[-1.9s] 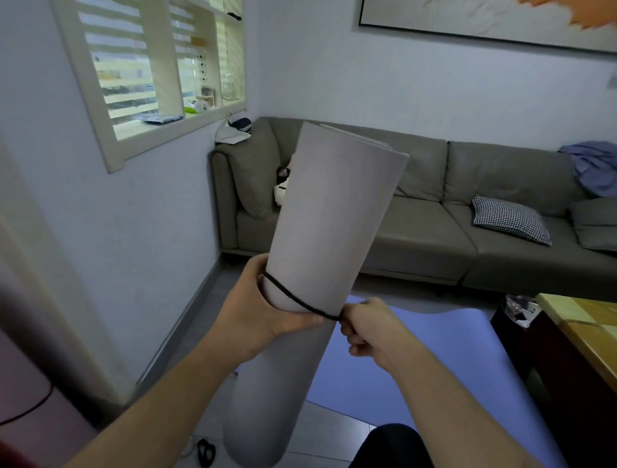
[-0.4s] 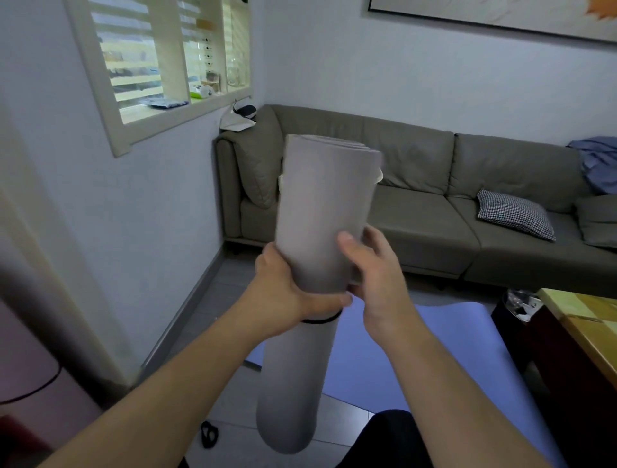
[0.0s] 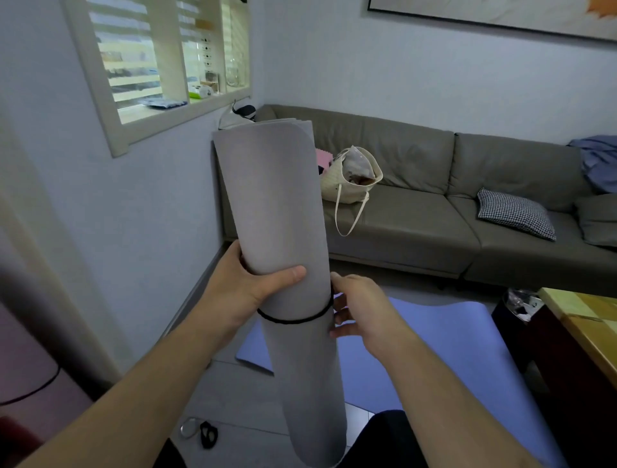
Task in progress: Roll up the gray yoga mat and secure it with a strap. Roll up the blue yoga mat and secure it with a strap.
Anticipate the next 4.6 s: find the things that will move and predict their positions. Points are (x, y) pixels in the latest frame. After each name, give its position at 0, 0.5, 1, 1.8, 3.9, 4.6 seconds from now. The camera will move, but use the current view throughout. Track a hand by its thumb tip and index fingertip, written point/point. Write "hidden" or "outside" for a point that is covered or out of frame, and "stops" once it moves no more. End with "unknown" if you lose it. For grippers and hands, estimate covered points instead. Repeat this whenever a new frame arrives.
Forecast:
rolled gray yoga mat: (289, 285) (285, 263) (204, 274) (140, 313) hidden (142, 309)
blue yoga mat: (439, 352) (439, 352) (439, 352) (439, 352) (372, 298) (336, 360)
left hand: (303, 273)/(274, 240) (301, 287)/(268, 233) (211, 305)/(196, 264) (150, 301)/(115, 269) (311, 249)/(320, 236) (201, 419)/(240, 393)
right hand: (328, 280)/(328, 297) (348, 294)/(344, 290) (198, 273)/(234, 221) (151, 302)/(151, 271) (311, 286)/(314, 280) (398, 463)/(396, 434)

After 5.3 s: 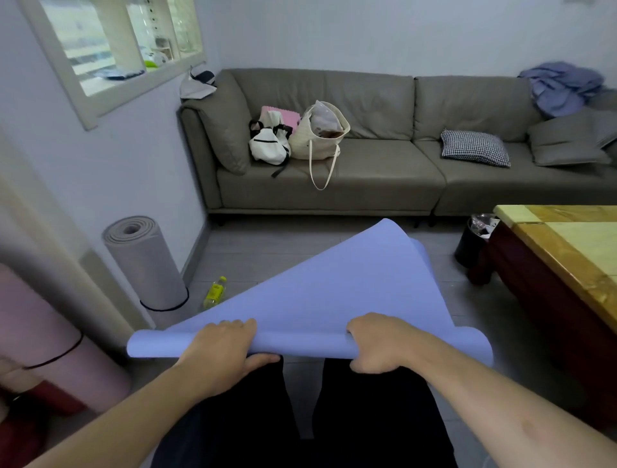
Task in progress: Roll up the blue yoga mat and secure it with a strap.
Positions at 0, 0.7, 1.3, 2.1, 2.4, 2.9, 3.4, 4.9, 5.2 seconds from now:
blue yoga mat: (328, 304) (313, 313) (312, 316) (312, 315) (307, 315) (312, 314) (309, 314) stops
left hand: (277, 358)/(248, 342) (266, 340)/(245, 350) (266, 355)/(239, 351) (246, 350)/(242, 332) (251, 339)/(227, 348) (253, 354)/(263, 353) (269, 344)/(254, 354) (269, 333)/(260, 334) (264, 349)/(248, 351)
right hand: (356, 363)/(357, 343) (332, 344)/(365, 355) (336, 353)/(361, 351) (330, 337)/(359, 335) (335, 342)/(360, 341) (344, 349)/(364, 349) (351, 337)/(371, 345) (342, 341)/(362, 344) (340, 341)/(361, 344)

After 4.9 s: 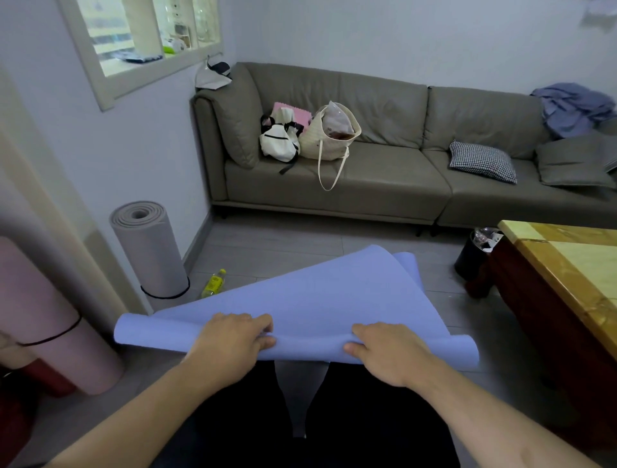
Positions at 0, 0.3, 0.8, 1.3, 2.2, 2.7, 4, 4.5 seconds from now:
left hand: (274, 329)/(264, 330) (268, 344)/(252, 345) (277, 346)/(272, 331) (272, 326)/(256, 329) (273, 356)/(259, 332) (267, 348)/(262, 324) (261, 341)/(265, 334) (267, 347)/(268, 329)
right hand: (346, 343)/(365, 347) (344, 342)/(364, 347) (348, 335)/(363, 339) (345, 336)/(346, 328) (338, 374)/(354, 334) (356, 380)/(360, 349) (355, 371)/(354, 344) (358, 354)/(352, 340)

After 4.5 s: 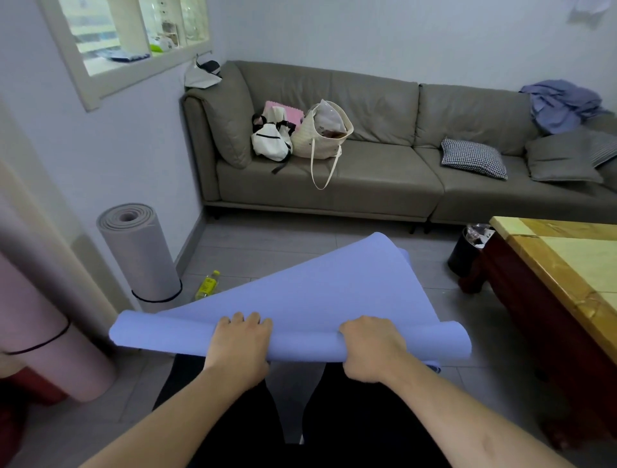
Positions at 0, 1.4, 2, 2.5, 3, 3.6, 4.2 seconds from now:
left hand: (262, 350)/(263, 331) (266, 365)/(269, 338) (254, 383)/(260, 349) (261, 361)/(268, 336) (264, 342)/(267, 333) (263, 340)/(271, 329) (263, 356)/(268, 333)
right hand: (354, 353)/(348, 340) (348, 356)/(343, 337) (351, 352)/(343, 340) (352, 351)/(341, 333) (344, 363)/(340, 335) (350, 357)/(342, 335) (347, 352)/(341, 336)

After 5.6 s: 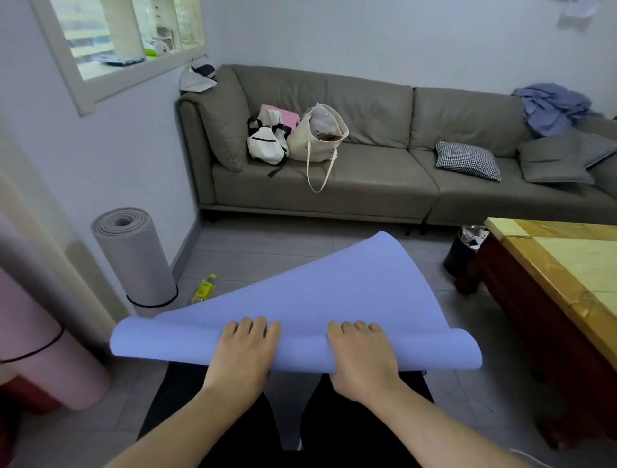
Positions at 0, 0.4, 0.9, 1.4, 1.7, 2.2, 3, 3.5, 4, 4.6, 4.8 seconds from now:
left hand: (245, 388)/(260, 350) (267, 349)/(274, 333) (256, 343)/(273, 322) (264, 359)/(274, 333) (266, 349)/(274, 328) (256, 381)/(266, 339) (267, 363)/(274, 331) (263, 373)/(272, 332) (273, 348)/(278, 324) (274, 345)/(278, 321) (280, 353)/(281, 323)
right hand: (349, 388)/(340, 354) (352, 380)/(341, 350) (343, 352)/(334, 327) (341, 353)/(333, 333) (340, 352)/(333, 331) (336, 347)/(331, 330) (335, 352)/(330, 327) (336, 350)/(331, 325) (342, 365)/(336, 328) (327, 352)/(328, 320) (335, 363)/(332, 330)

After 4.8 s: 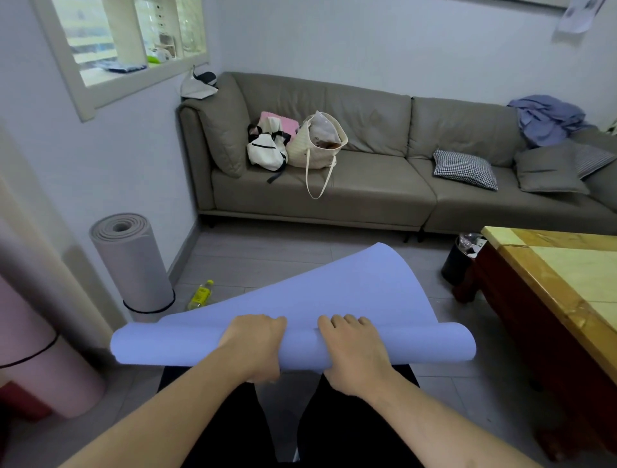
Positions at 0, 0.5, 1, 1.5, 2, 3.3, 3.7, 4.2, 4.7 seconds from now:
left hand: (276, 361)/(277, 331) (276, 360)/(277, 331) (275, 351)/(280, 325) (280, 363)/(277, 333) (283, 361)/(278, 329) (276, 352)/(277, 321) (277, 359)/(274, 324) (275, 355)/(272, 324) (271, 345)/(276, 317)
right hand: (330, 371)/(328, 338) (324, 371)/(324, 337) (322, 356)/(323, 329) (324, 361)/(320, 332) (327, 373)/(322, 333) (323, 352)/(319, 320) (329, 360)/(323, 326) (323, 368)/(317, 328) (320, 355)/(315, 323)

